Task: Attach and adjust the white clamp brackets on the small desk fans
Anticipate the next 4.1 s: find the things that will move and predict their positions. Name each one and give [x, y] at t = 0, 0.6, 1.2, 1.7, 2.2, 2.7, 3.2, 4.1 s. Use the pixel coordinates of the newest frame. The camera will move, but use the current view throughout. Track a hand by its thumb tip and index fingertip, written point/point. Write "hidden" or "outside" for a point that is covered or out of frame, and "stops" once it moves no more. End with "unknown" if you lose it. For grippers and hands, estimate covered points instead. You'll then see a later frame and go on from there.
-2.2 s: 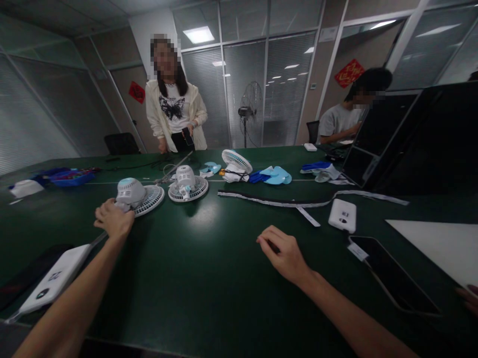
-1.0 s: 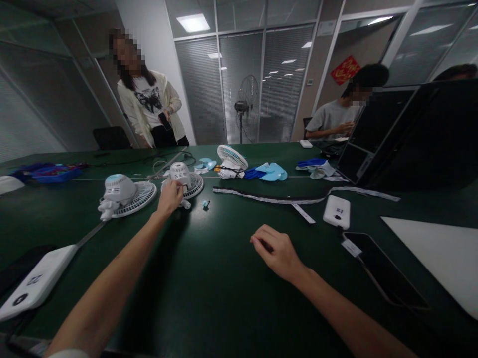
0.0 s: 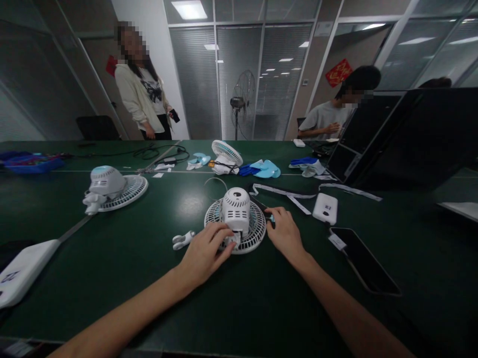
white clamp bracket: [183, 240] [187, 240] [205, 249] [217, 247] [220, 246] stops
light blue screw knob: [272, 219] [266, 222] [256, 229] [245, 242] [240, 248] [233, 237] [229, 240] [222, 242]
left hand: [231, 247]/[234, 237] [190, 246]/[194, 238] [202, 254]/[213, 242] [220, 256]/[214, 247] [222, 242]/[220, 240] [220, 248]/[220, 240] [221, 248]/[221, 241] [219, 244]/[221, 241]
right hand: [271, 223]/[265, 212] [278, 217]/[271, 207] [255, 229]/[250, 218] [241, 246]/[237, 237] [237, 250]/[232, 241] [238, 242]/[233, 236] [235, 246]/[232, 242] [235, 245]/[228, 241]

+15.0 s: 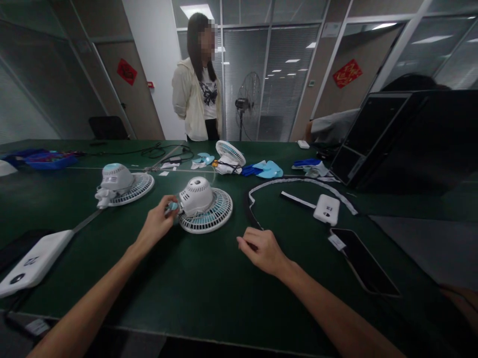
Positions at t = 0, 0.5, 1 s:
small white desk fan: [204, 204] [175, 174] [174, 173]
white clamp bracket: [170, 211] [159, 182] [163, 182]
light blue screw knob: [174, 207] [162, 181] [169, 179]
left hand: [178, 210]/[177, 202] [166, 183]/[160, 178] [149, 184]/[137, 174]
right hand: [239, 239]/[241, 251] [254, 222]/[251, 217] [269, 213]/[270, 206]

